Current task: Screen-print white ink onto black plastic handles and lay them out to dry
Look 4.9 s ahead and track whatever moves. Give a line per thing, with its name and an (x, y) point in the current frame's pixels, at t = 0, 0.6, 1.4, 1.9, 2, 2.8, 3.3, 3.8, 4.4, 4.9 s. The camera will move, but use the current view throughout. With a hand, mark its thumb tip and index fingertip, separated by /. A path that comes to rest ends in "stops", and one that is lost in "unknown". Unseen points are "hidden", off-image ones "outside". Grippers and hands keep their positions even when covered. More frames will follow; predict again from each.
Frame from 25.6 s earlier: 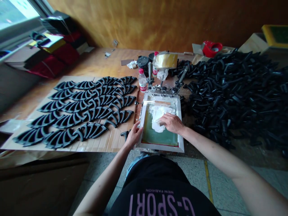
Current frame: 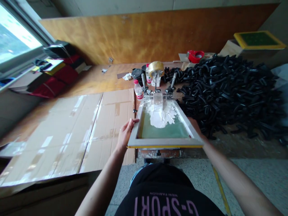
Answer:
hinged screen-printing frame: (162, 123) (160, 126) (164, 114) (164, 94) (164, 94) (169, 97) (160, 126) (161, 127) (169, 107) (167, 92)
small ink squeegee: (158, 100) (161, 130) (159, 85) (159, 85) (159, 85) (159, 85) (158, 111) (160, 130) (158, 84) (158, 84)
black plastic handle: hidden hidden hidden (146, 133) (145, 133) (132, 135) (123, 136) stops
black plastic handle: hidden hidden hidden hidden hidden (160, 126) hidden hidden (159, 124) (147, 133)
left hand: (132, 120)/(138, 120) (142, 132)/(140, 128) (126, 107)/(136, 109) (149, 131)/(152, 137) unknown

